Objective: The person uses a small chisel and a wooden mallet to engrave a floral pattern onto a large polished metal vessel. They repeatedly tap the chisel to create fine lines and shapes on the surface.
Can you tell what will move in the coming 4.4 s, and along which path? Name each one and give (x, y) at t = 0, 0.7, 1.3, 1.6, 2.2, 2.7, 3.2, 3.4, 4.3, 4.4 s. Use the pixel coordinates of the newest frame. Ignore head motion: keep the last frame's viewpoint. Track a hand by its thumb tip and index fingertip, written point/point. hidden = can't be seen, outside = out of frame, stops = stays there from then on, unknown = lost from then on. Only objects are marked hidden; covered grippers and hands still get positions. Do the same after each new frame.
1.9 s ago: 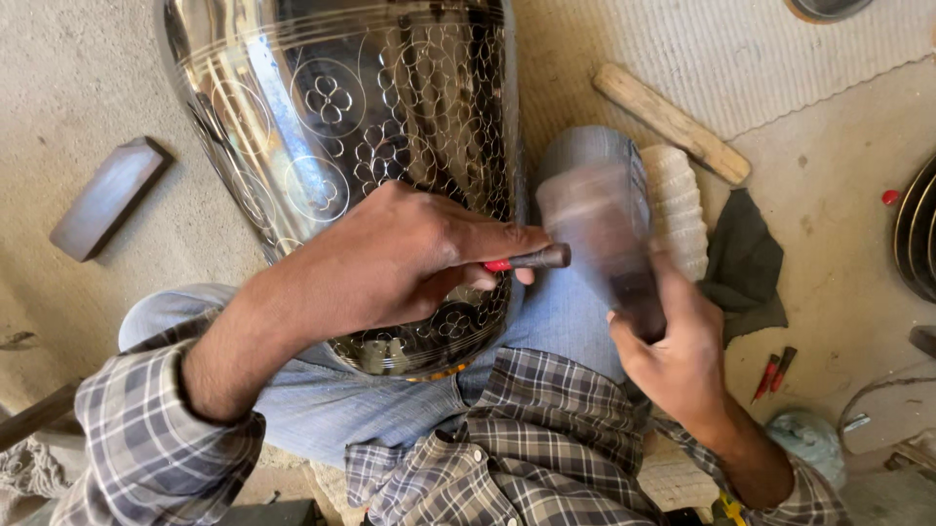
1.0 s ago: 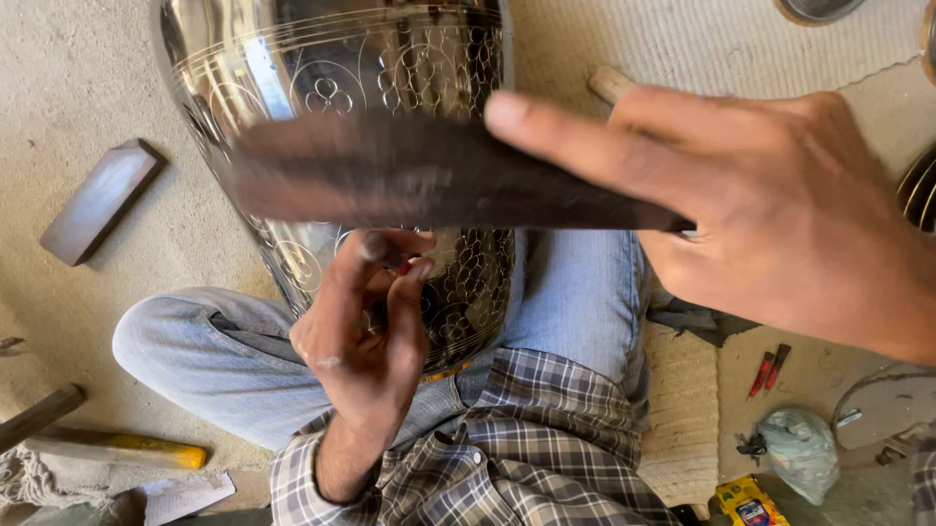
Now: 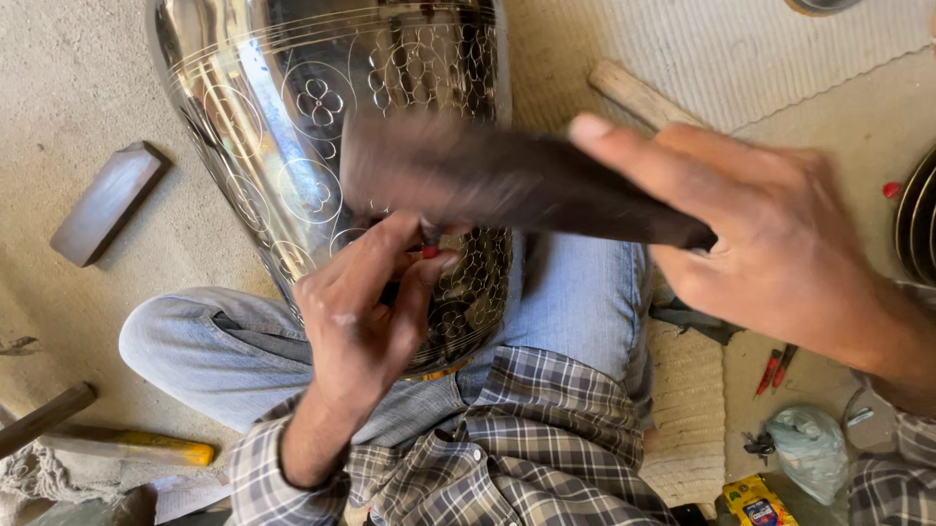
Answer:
small metal chisel with red band: (430, 248) (491, 259) (471, 257) (410, 270) (370, 271) (333, 271) (428, 241) (418, 240) (486, 255) (491, 256)
dark wooden mallet: (519, 187) (696, 224) (667, 171) (518, 207) (451, 259) (732, 207) (698, 182) (760, 146) (608, 244) (659, 234)
left hand: (441, 245)/(432, 209) (448, 275)/(518, 228) (452, 257)/(489, 225) (420, 259)/(404, 226) (400, 297)/(344, 288) (362, 263)/(336, 253) (446, 249)/(418, 188) (439, 246)/(409, 190) (476, 267)/(516, 220) (478, 271)/(520, 224)
right hand: (641, 217)/(629, 115) (629, 305)/(698, 221) (629, 284)/(678, 180) (643, 221)/(599, 141) (663, 211)/(481, 205) (602, 266)/(629, 240) (631, 297)/(681, 247) (659, 280)/(769, 188) (629, 312)/(671, 223) (622, 322)/(662, 243)

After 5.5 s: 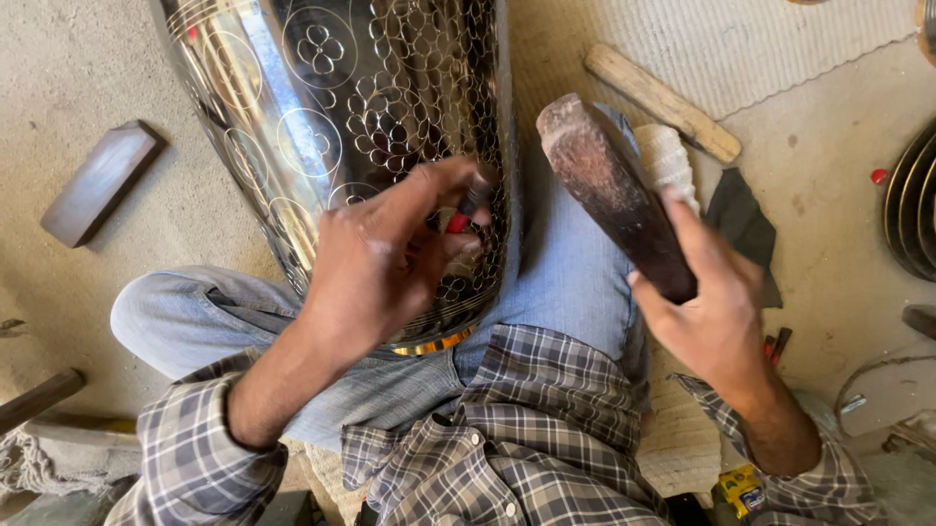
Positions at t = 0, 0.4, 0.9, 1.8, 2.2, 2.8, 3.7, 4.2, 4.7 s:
small metal chisel with red band: (461, 219) (475, 229) (492, 242) (462, 225) (442, 229) (464, 231) (496, 233) (516, 261) (498, 236)
dark wooden mallet: (617, 200) (601, 210) (730, 237) (666, 215) (618, 117) (436, 222) (678, 272) (737, 318) (615, 237)
left hand: (464, 222)/(476, 177) (467, 241)/(492, 195) (449, 250)/(524, 208) (461, 234)/(476, 180) (454, 231)/(451, 183) (407, 266)/(359, 252) (480, 237)/(526, 204) (502, 277)/(565, 251) (470, 243)/(523, 204)
right hand: (642, 269)/(685, 186) (646, 283)/(704, 197) (637, 311)/(722, 236) (644, 286)/(710, 217) (653, 224)/(624, 150) (690, 214)/(503, 177) (604, 332)/(630, 310) (623, 334)/(720, 302) (640, 303)/(681, 225)

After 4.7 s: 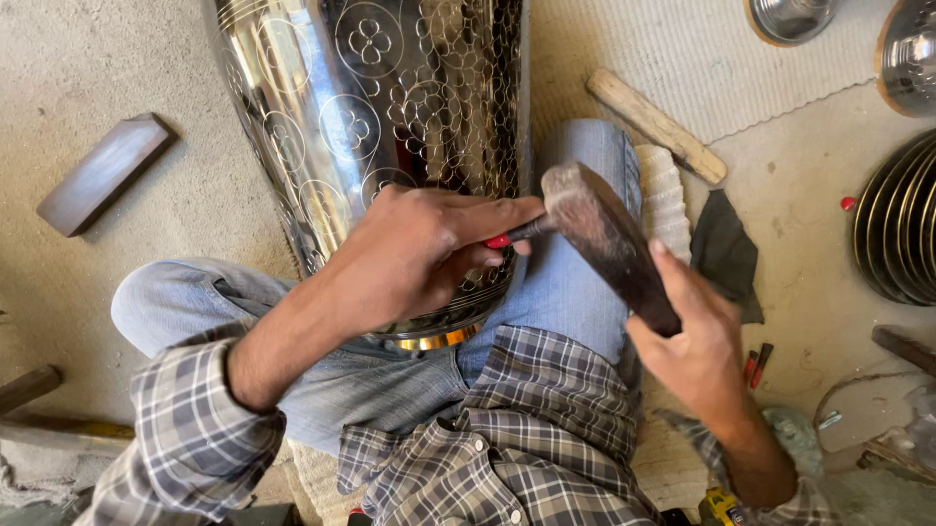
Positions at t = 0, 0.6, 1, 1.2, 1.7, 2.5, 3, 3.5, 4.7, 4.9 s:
small metal chisel with red band: (505, 240) (444, 234) hidden hidden hidden (515, 260) (516, 261) (458, 243) (421, 251) (443, 242)
dark wooden mallet: (611, 248) (545, 134) (443, 225) (445, 219) (422, 236) (682, 279) (644, 276) (763, 97) (456, 167) (525, 179)
left hand: (476, 247)/(530, 209) (448, 237)/(442, 191) (416, 264)/(369, 251) (406, 270)/(350, 256) (419, 276)/(349, 260) (504, 271)/(557, 237) (477, 267)/(550, 242) (467, 251)/(468, 195) (436, 254)/(402, 237) (453, 244)/(440, 219)
right hand: (633, 313)/(674, 237) (646, 224)/(607, 144) (655, 228)/(513, 182) (661, 207)/(485, 179) (636, 190)/(451, 167) (644, 321)/(724, 263) (653, 314)/(697, 267) (694, 221)/(761, 118) (658, 179)/(532, 91) (654, 214)/(571, 125)

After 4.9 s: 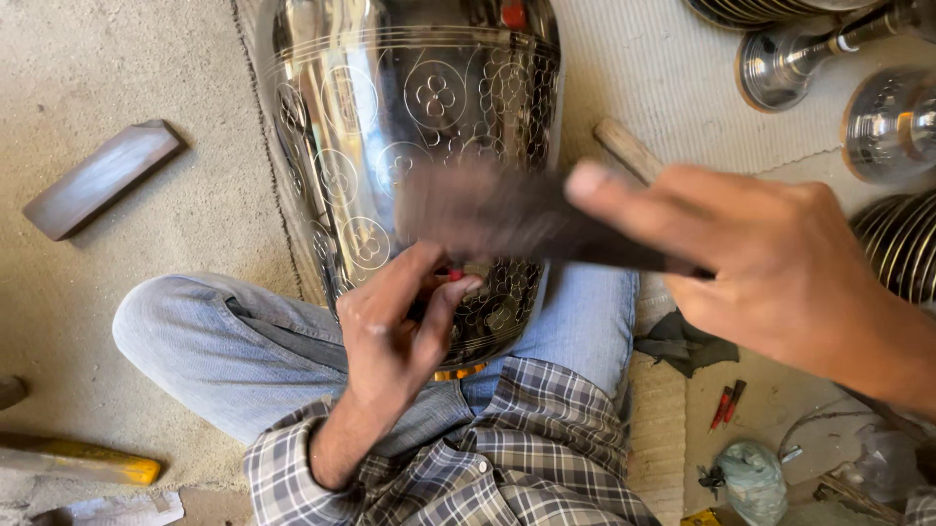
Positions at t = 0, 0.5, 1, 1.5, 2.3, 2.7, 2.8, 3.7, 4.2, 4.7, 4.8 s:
small metal chisel with red band: (455, 272) (510, 282) (526, 327) (494, 283) (452, 281) (467, 269) (477, 273) (526, 298) (523, 313) (492, 279) (429, 258)
dark wooden mallet: (541, 219) (630, 275) (662, 376) (754, 298) (559, 240) (814, 233) (638, 217) (660, 321) (719, 369) (604, 268) (604, 242)
left hand: (464, 274)/(453, 250) (478, 289)/(533, 272) (507, 340)/(576, 331) (459, 296)/(521, 260) (463, 282)/(458, 245) (482, 279)/(489, 236) (484, 282)/(500, 241) (492, 299)/(571, 281) (486, 312)/(566, 309) (453, 279)/(507, 245) (451, 261)/(446, 218)
right hand: (658, 260)/(594, 176) (647, 326)/(672, 259) (627, 372)/(709, 364) (670, 324)/(783, 285) (657, 274)/(616, 188) (704, 267)/(730, 251) (680, 287)/(715, 250) (634, 363)/(704, 310) (628, 361)/(670, 342) (642, 322)/(669, 257) (641, 308)/(652, 227)

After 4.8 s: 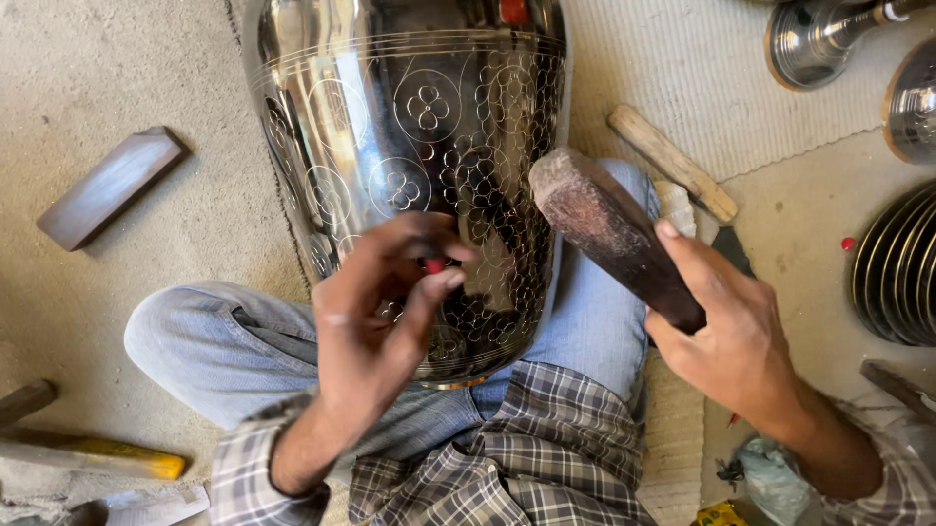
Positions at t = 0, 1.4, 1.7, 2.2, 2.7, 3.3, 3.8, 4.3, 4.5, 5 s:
small metal chisel with red band: (433, 263) (463, 275) (479, 268) (518, 301) (530, 296) (519, 300) (517, 278) (511, 271) (440, 229) (430, 259)
dark wooden mallet: (617, 238) (577, 246) (778, 202) (661, 309) (633, 331) (631, 330) (699, 304) (601, 275) (636, 254) (583, 139)
left hand: (457, 264)/(450, 222) (466, 278)/(475, 235) (480, 282)/(498, 225) (471, 300)/(553, 287) (505, 305)/(577, 291) (494, 303)/(561, 293) (482, 288)/(552, 268) (486, 269)/(538, 254) (460, 242)/(452, 195) (448, 258)/(426, 223)
right hand: (657, 306)/(669, 224) (664, 291)/(654, 205) (704, 281)/(756, 226) (620, 351)/(657, 302) (606, 366)/(676, 327) (614, 354)/(673, 321) (620, 338)/(688, 299) (618, 323)/(665, 262) (629, 306)/(676, 244) (666, 228)/(665, 142)

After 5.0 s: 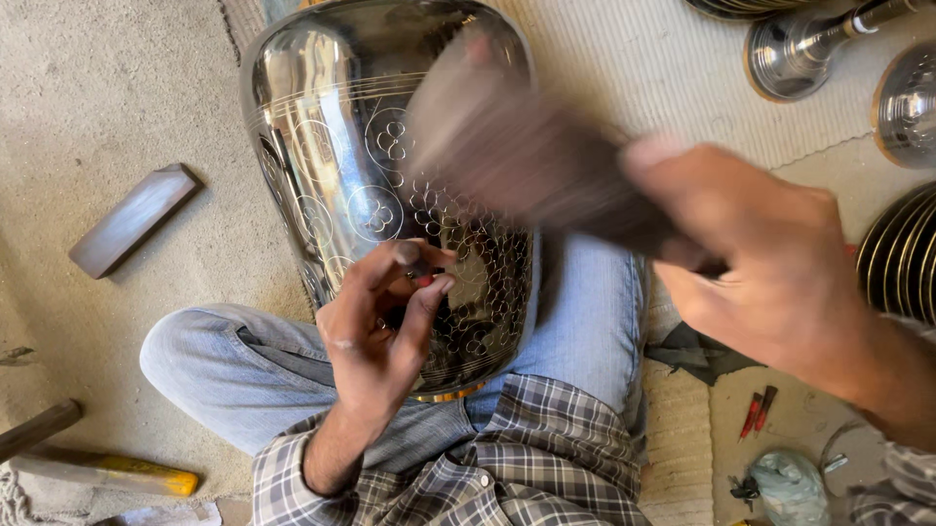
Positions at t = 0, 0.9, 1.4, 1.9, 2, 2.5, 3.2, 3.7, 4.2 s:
small metal chisel with red band: (421, 278) (464, 269) (245, 324) (404, 264) (417, 265) (441, 274) (434, 279) (465, 273) (500, 278)
dark wooden mallet: (556, 161) (598, 273) (773, 347) (725, 242) (718, 232) (766, 116) (557, 189) (615, 180) (618, 269)
left hand: (439, 277)/(416, 244) (436, 271)/(465, 235) (266, 317)/(220, 308) (426, 268)/(380, 228) (438, 266)/(393, 226) (452, 269)/(429, 231) (445, 278)/(412, 248) (470, 276)/(464, 240) (480, 289)/(524, 248)
right hand: (644, 242)/(626, 162) (631, 331)/(665, 251) (625, 325)/(674, 301) (629, 319)/(667, 288) (633, 314)/(671, 284) (675, 259)/(714, 167) (706, 220)/(616, 156) (683, 272)/(660, 182) (653, 327)/(685, 244)

